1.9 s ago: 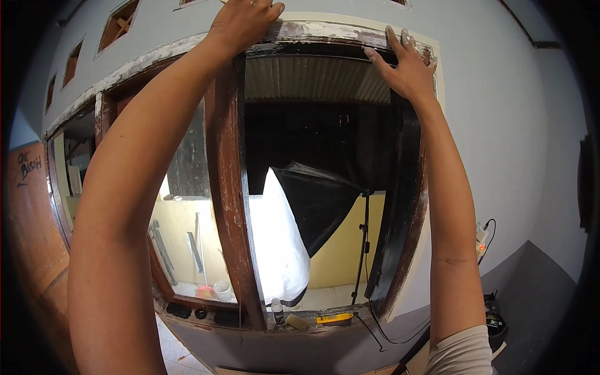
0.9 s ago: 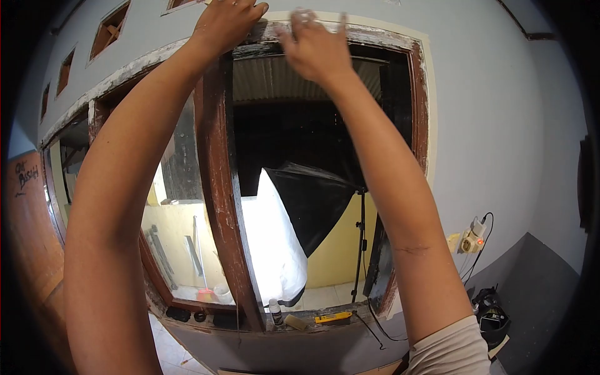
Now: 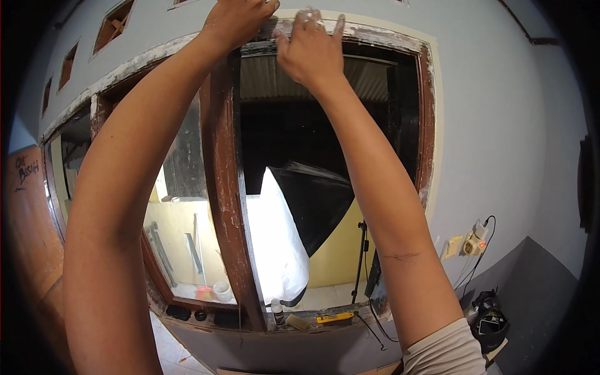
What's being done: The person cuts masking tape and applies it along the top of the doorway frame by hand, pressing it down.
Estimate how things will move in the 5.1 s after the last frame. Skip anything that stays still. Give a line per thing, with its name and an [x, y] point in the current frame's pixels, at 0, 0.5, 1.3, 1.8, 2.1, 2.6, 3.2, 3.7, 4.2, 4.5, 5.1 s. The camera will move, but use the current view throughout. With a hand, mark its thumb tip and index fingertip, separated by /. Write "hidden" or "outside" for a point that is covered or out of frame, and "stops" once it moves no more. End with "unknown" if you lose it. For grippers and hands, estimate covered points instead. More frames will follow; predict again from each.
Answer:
roll of cream masking tape: hidden hidden hidden [181, 24] [174, 30] hidden hidden hidden hidden [156, 24] [158, 21]
left hand: [265, 13]/[262, 8] [259, 11]/[258, 2] [239, 4]/outside [195, 12]/outside [189, 11]/[180, 5] [185, 18]/[183, 13] [191, 18]/[191, 15] [193, 20]/[191, 16] [192, 22]/[191, 17] [193, 21]/[192, 14] [192, 28]/[198, 12]
right hand: [277, 33]/[307, 12] [264, 39]/[272, 25] [250, 38]/[262, 13] stops

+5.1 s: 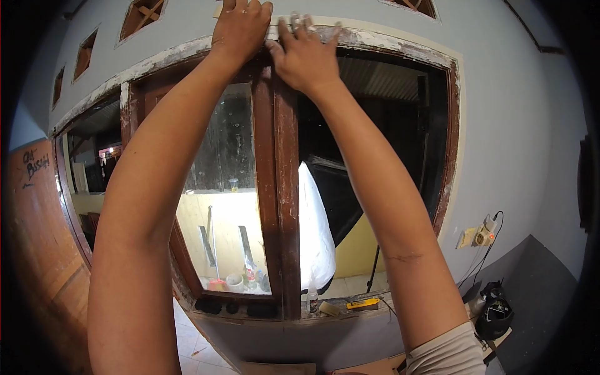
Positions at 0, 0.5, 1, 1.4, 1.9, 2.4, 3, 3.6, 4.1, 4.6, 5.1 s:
roll of cream masking tape: [218, 9] [215, 13] [218, 7] [218, 7] [255, 6] [211, 15] [184, 35] hidden hidden hidden hidden
left hand: [255, 23]/[263, 8] [255, 23]/[260, 6] [251, 19]/[262, 7] [255, 19]/[263, 5] [261, 17]/outside [228, 18]/[215, 13] [190, 23]/[181, 17] [192, 32]/[176, 22] [188, 34]/[173, 27] [188, 33]/[174, 25] [187, 32]/[179, 26]
right hand: [276, 43]/[289, 17] [283, 41]/[297, 18] [326, 30]/[351, 18] [271, 42]/[279, 19] [260, 52]/[266, 19] [261, 55]/[262, 18] [265, 55]/[262, 19] [264, 56]/[260, 19] [240, 45]/[241, 23] [221, 47]/[220, 33] [223, 51]/[222, 31]

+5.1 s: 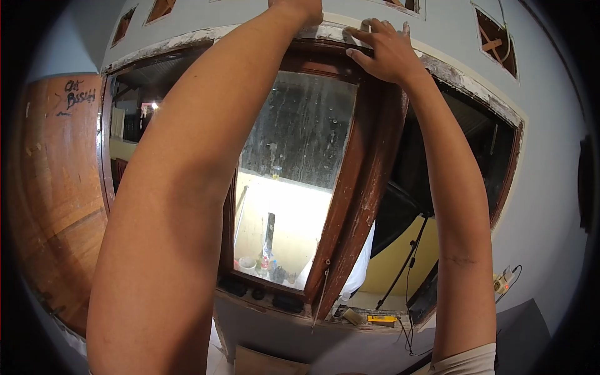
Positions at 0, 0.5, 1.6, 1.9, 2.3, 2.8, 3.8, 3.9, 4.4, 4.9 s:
left hand: [316, 13]/[305, 4] [316, 13]/[304, 3] [321, 2]/outside unknown
right hand: [353, 48]/[353, 28] [381, 47]/[384, 28] [389, 61]/[394, 31] unknown

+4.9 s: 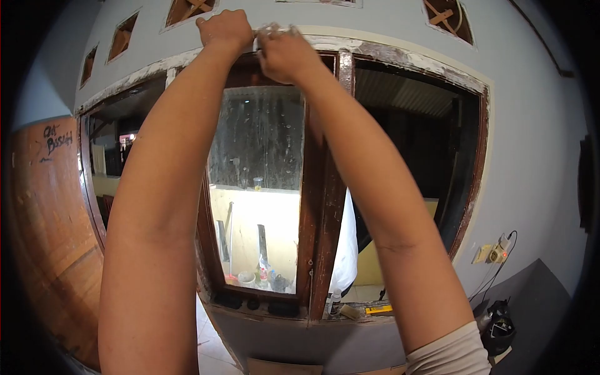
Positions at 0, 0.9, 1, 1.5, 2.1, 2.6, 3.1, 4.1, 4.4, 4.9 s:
left hand: [250, 34]/[235, 25] [254, 32]/[235, 24] [253, 33]/[235, 25] [254, 33]/[234, 25] [250, 32]/[231, 21] [252, 35]/[229, 28] [252, 35]/[233, 27] [147, 163]/[137, 131] [142, 323]/[133, 310] unknown
right hand: [262, 52]/[267, 29] [315, 52]/[344, 29] [325, 54]/[353, 31] unknown

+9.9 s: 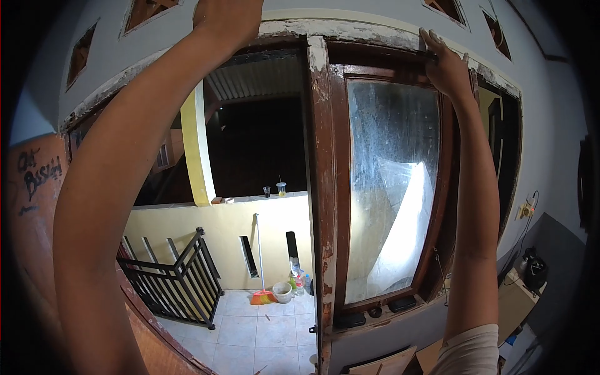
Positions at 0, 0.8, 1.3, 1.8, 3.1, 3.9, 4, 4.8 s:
left hand: [241, 10]/[241, 6] [243, 11]/outside [245, 15]/outside [240, 13]/outside [238, 7]/outside [239, 18]/outside stops

